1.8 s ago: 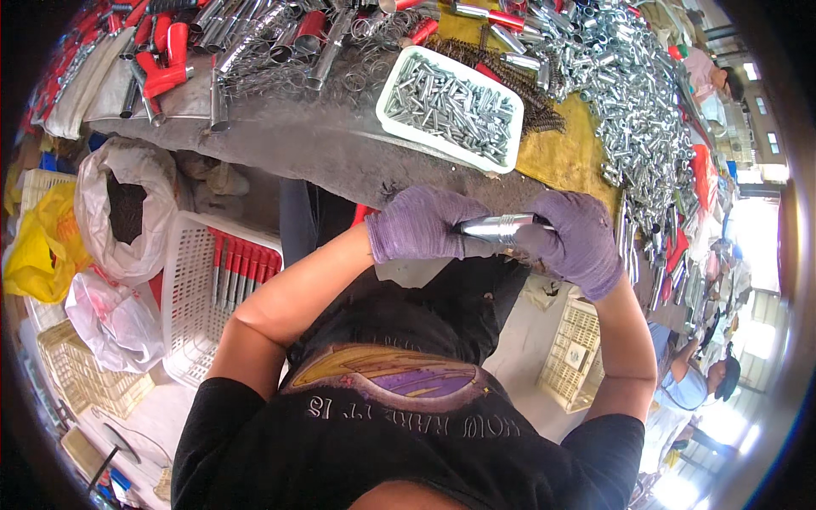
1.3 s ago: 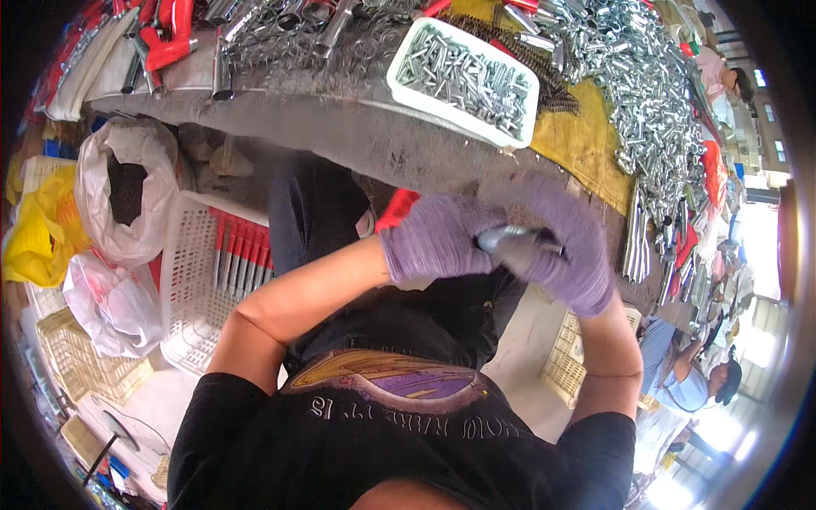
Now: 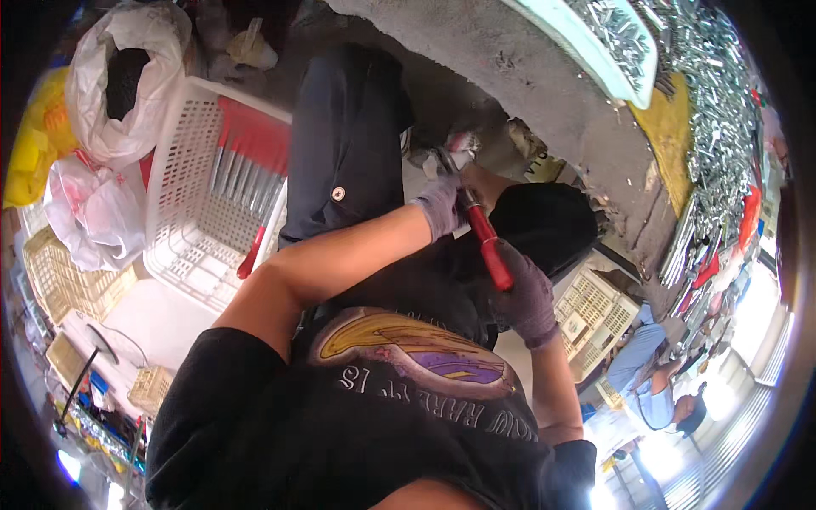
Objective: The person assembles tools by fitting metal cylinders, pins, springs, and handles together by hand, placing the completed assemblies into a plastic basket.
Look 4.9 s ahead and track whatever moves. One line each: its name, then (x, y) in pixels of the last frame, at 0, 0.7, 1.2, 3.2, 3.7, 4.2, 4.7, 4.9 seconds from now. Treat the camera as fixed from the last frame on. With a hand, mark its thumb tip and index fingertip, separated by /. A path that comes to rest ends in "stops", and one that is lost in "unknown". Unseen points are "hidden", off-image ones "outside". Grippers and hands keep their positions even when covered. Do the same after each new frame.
chrome tool with red pistol grip: (477, 217) (468, 198) hidden (192, 152) (277, 244) hidden hidden hidden
left hand: (465, 171)/(470, 180) (473, 194)/(476, 200) (521, 211)/(522, 195) (196, 136)/(192, 132) (279, 212)/(275, 204) (258, 254)/(253, 251) (258, 153)/(254, 129) (374, 149)/(402, 130)
right hand: (487, 282)/(501, 239) (472, 230)/(485, 203) (463, 168)/(464, 159) (608, 172)/(601, 153) (647, 160)/(644, 146) (638, 184)/(634, 162) (667, 254)/(664, 235) (673, 228)/(678, 230)

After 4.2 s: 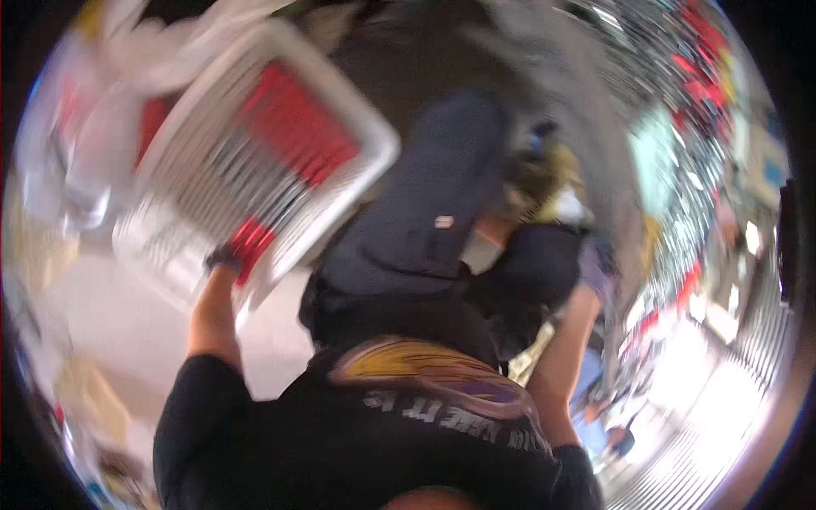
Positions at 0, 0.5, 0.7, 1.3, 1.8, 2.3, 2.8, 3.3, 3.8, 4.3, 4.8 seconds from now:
steel piston rod: hidden hidden hidden (673, 271) (655, 184) (647, 160) (665, 167) (651, 174) (648, 177) (647, 183) (648, 242)
chrome barrel tube: hidden hidden hidden hidden hidden hidden hidden hidden (683, 126) (688, 257) (692, 268)
left hand: (243, 253)/(234, 248) (346, 151)/(352, 124) (539, 214)/(558, 208) (660, 289)/(662, 264) (656, 198)/(641, 190) (647, 171)/(642, 153) (648, 174)/(644, 157) (650, 188)/(650, 169) (649, 191)/(646, 174) (654, 190)/(637, 181) (659, 239)/(641, 238)
right hand: (610, 255)/(612, 239) (633, 306)/(630, 294) (632, 289)/(633, 291) (676, 275)/(680, 255) (652, 89)/(646, 81) (679, 133)/(673, 135) (708, 175)/(703, 163) (641, 78)/(640, 71) (694, 144)/(694, 138) (691, 256)/(686, 239) (703, 274)/(707, 260)

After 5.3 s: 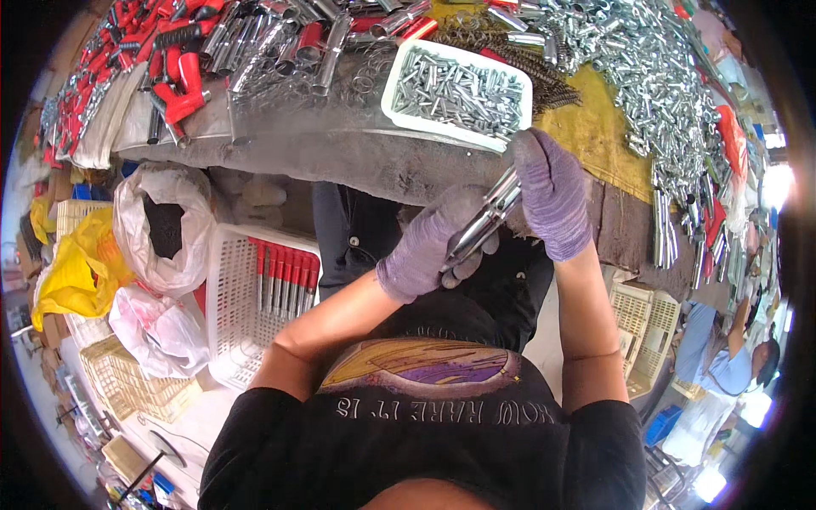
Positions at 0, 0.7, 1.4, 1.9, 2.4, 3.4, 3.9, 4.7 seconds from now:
chrome barrel tube: (495, 208) (442, 190) (434, 173) (443, 195) (456, 228) (394, 208) (431, 181) (411, 124)
red sleeve tube: (418, 31) (418, 31) (418, 31) (418, 31) (418, 31) (437, 144) (489, 129) (452, 97)
left hand: (475, 192)/(502, 212) (429, 210)/(449, 204) (424, 195)/(444, 196) (450, 215)/(443, 173) (442, 253)/(451, 218) (376, 220)/(410, 219) (445, 203)/(472, 172) (451, 151)/(439, 80)
right hand: (520, 134)/(515, 142) (469, 109)/(465, 101) (450, 177)/(458, 165) (464, 194)/(457, 162) (477, 245)/(472, 207) (452, 136)/(455, 82) (495, 128)/(496, 76) (563, 41)/(544, 27)

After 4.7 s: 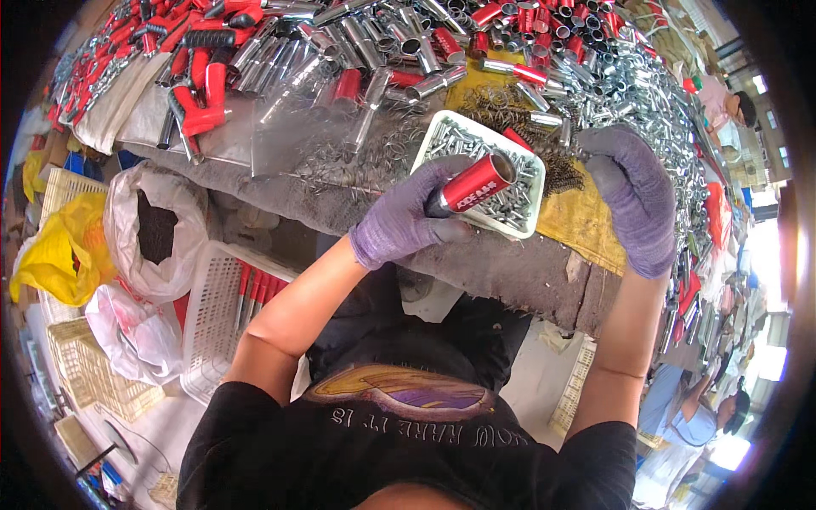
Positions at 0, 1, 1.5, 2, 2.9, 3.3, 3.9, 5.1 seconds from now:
chrome barrel tube: (437, 204) (500, 225) (484, 222) (459, 219) (458, 242) (458, 248) (457, 247) (443, 259)
red sleeve tube: (477, 182) (536, 226) (503, 217) (506, 214) (505, 253) (503, 255) (498, 260) (505, 293)
red pistol-grip handle: (201, 119) (213, 116) (218, 115) (720, 203) (591, 252) (586, 251) (576, 277) (557, 333)
left hand: (471, 238)/(469, 164) (503, 250)/(516, 190) (500, 251)/(512, 202) (479, 253)/(488, 209) (467, 267)/(476, 225) (476, 266)/(464, 229) (471, 276)/(468, 238) (461, 278)/(476, 256)
right hand: (594, 162)/(580, 144) (198, 127)/(188, 121) (210, 88)/(199, 97) (701, 228)/(723, 128) (577, 290)/(583, 238) (571, 282)/(580, 239) (559, 309)/(571, 258) (562, 319)/(548, 309)

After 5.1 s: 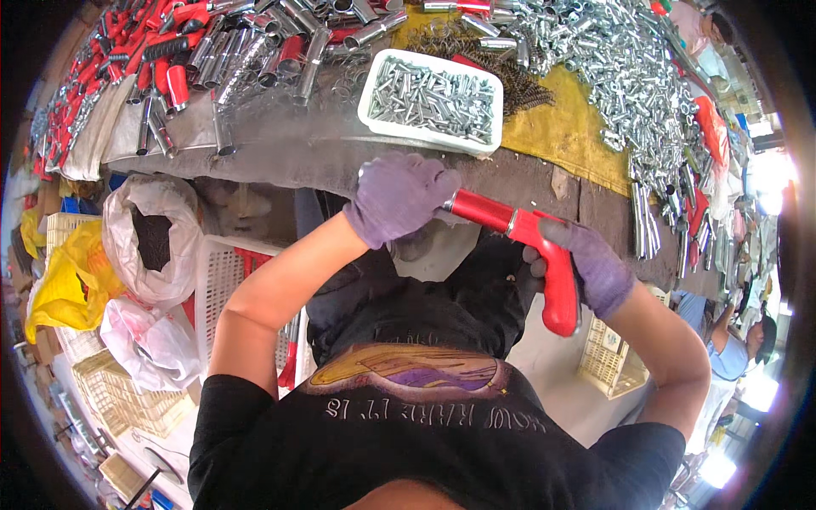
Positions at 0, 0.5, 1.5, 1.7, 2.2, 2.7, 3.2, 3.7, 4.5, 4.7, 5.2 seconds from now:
chrome barrel tube: (414, 191) (439, 200) (426, 82) (380, 112) (475, 195) (487, 196) (491, 196) (475, 214) (478, 217) (473, 213) (489, 207)
red sleeve tube: (482, 210) (487, 212) (476, 168) (432, 189) hidden hidden hidden hidden hidden hidden hidden
red pistol-grip handle: (551, 249) (550, 240) (518, 238) (478, 259) (417, 258) (393, 211) (401, 209) hidden hidden hidden (394, 212)
thin steel nozzle tube: hidden hidden hidden hidden hidden (561, 139) (528, 175) (500, 205) (507, 209) (504, 202) (525, 193)
small steel collar: hidden hidden hidden hidden hidden hidden hidden hidden hidden (650, 65) (610, 118)
left hand: (438, 208)/(447, 181) (440, 198)/(453, 177) (387, 87)/(388, 79) (376, 81)/(377, 96) (495, 228)/(480, 194) (505, 220)/(496, 200) (508, 225)/(502, 196) (494, 241)/(488, 215) (497, 246)/(493, 221) (490, 235)/(486, 217) (506, 233)/(506, 204)
right hand: (548, 226)/(535, 223) (546, 241)/(534, 234) (517, 256)/(518, 219) (493, 282)/(481, 237) (609, 144)/(606, 137) (573, 146)/(572, 123) (536, 176)/(535, 152) (626, 49)/(631, 49) (641, 54)/(645, 50) (661, 62)/(664, 56) (523, 221)/(514, 181)

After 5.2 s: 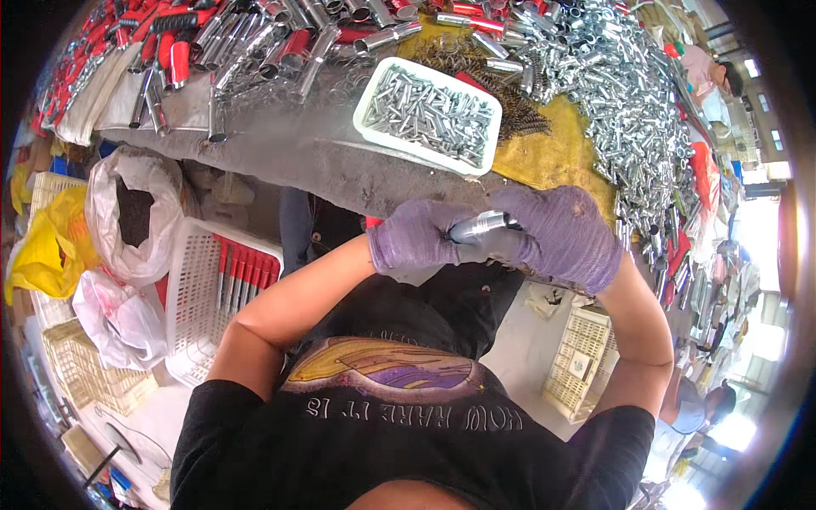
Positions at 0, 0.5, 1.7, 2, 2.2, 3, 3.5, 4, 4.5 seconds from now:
chrome barrel tube: (469, 229) (484, 232) (405, 275) (399, 267) (399, 263) (393, 255) (393, 259) (395, 258) hidden
red sleeve tube: hidden hidden (420, 288) (415, 281) (415, 277) (409, 262) hidden hidden hidden
red pistol-grip handle: (374, 223) (372, 222) (435, 302) (432, 297) (431, 296) (419, 266) (408, 266) (407, 264) hidden
thin steel nozzle tube: (507, 221) (529, 226) (390, 261) hidden hidden hidden hidden hidden hidden
small steel collar: (603, 155) (518, 228) hidden hidden hidden hidden hidden hidden hidden
left hand: (483, 258)/(487, 228) (479, 262)/(486, 231) (425, 287)/(431, 293) (420, 284)/(427, 289) (421, 284)/(426, 288) (407, 264)/(419, 268) (398, 264)/(411, 269) (392, 263)/(407, 269) (428, 267)/(428, 257)
right hand: (501, 249)/(497, 208) (517, 244)/(528, 193) (424, 313)/(429, 288) (417, 307)/(423, 283) (417, 306)/(423, 282) (408, 275)/(413, 261) (398, 266)/(409, 264) stops

